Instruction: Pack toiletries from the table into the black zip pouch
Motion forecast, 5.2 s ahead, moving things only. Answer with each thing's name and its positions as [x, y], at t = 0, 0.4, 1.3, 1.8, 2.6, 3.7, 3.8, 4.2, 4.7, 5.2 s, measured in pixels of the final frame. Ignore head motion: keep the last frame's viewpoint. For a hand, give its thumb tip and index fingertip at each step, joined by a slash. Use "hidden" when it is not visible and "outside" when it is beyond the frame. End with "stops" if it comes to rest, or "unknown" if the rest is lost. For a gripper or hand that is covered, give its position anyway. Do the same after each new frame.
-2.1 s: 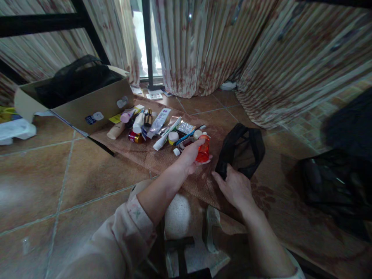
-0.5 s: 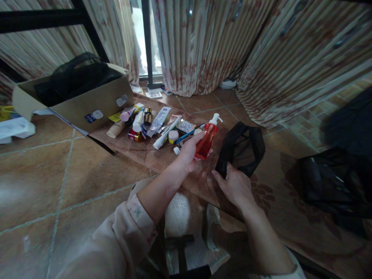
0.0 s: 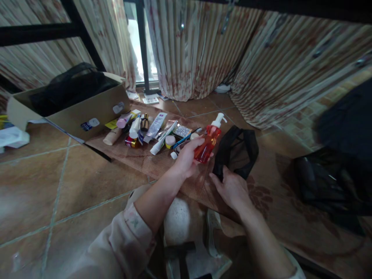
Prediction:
red pump bottle: [209, 142] [224, 137] [284, 153] [255, 157] [282, 152] [282, 152] [282, 152] [282, 152] [282, 152] hidden
black zip pouch: [236, 153] [232, 152] [260, 148] [249, 150] [243, 147] [237, 152] [233, 154] [230, 156] [229, 160] [229, 162]
left hand: [203, 140]/[209, 136] [208, 144]/[213, 136] [233, 154]/[236, 145] [224, 158]/[232, 152] [217, 154]/[220, 143] [220, 161]/[223, 152] [220, 155]/[219, 149] [216, 158]/[217, 152] [216, 160]/[217, 153] [169, 142]/[166, 136]
right hand: [213, 173]/[219, 173] [211, 173]/[214, 172] [225, 166]/[230, 150] [235, 155]/[235, 149] [237, 163]/[230, 158] [241, 161]/[238, 156] [240, 162]/[237, 156] [242, 159]/[245, 153] [245, 159]/[250, 154] [246, 158]/[251, 155]

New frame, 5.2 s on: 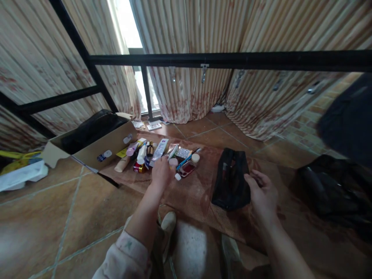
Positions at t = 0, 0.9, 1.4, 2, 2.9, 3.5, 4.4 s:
left hand: [173, 165]/[169, 159] [165, 174]/[165, 170] [165, 178]/[166, 174] [173, 173]/[170, 169] [171, 175]/[169, 171] [168, 158]/[173, 157] [167, 165]/[166, 160]
right hand: [245, 175]/[250, 171] [245, 175]/[246, 173] [244, 175]/[245, 173] stops

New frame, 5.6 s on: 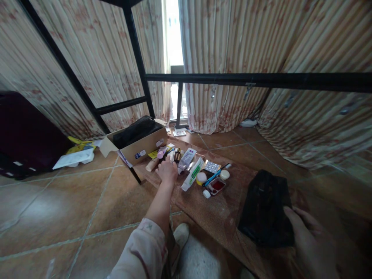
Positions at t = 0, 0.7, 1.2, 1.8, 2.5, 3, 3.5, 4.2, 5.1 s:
black zip pouch: [266, 210] [265, 209] [272, 218] [270, 215] [272, 214] stops
white tube with blue end: [170, 157] [224, 159] [269, 189] [270, 190] [271, 193] [272, 195] [275, 198] stops
left hand: [173, 163]/[169, 157] [207, 168]/[214, 170] [259, 210]/[267, 196] [262, 201]/[267, 199] [258, 196]/[261, 201] [259, 196]/[262, 204] [262, 199]/[265, 205] [263, 201]/[266, 204] [265, 206]/[268, 206]
right hand: [283, 208]/[286, 209] [281, 207]/[282, 208] [286, 205]/[282, 204] [287, 204]/[284, 202] stops

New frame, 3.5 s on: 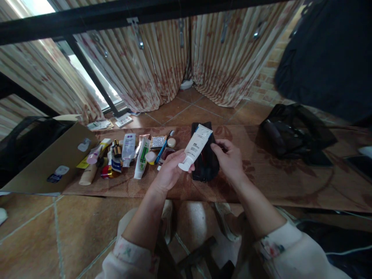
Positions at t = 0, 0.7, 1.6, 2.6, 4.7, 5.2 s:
white tube with blue end: [196, 147] [196, 148] [197, 147] [170, 144] [242, 158] [231, 167]
left hand: [187, 154]/[194, 156] [188, 155]/[194, 155] [190, 159]/[196, 155] [187, 167]/[188, 158] [193, 190]/[191, 184] unknown
right hand: [212, 144]/[211, 143] [212, 144]/[210, 144] [212, 144]/[210, 143] [212, 144]/[210, 142] [233, 171]/[229, 176] [224, 184]/[219, 182]

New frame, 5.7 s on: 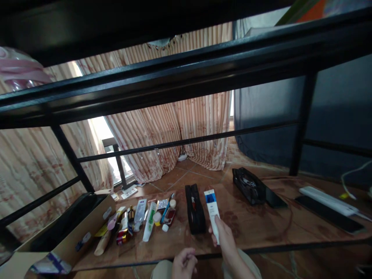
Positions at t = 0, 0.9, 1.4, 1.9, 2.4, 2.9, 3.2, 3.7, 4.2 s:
left hand: [199, 255]/[198, 256] [188, 245]/[187, 237] [196, 240]/[188, 226] [196, 231]/[194, 225] [200, 233]/[196, 229] [202, 226]/[197, 226] [200, 229]/[196, 225] [198, 234]/[197, 227] [198, 235]/[196, 228]
right hand: [216, 216]/[211, 228] [213, 217]/[210, 222] [218, 216]/[215, 220] [211, 213]/[214, 212] [210, 210]/[210, 213] [207, 206]/[207, 208] [208, 206]/[207, 210] [208, 208]/[207, 210] [207, 209]/[206, 211]

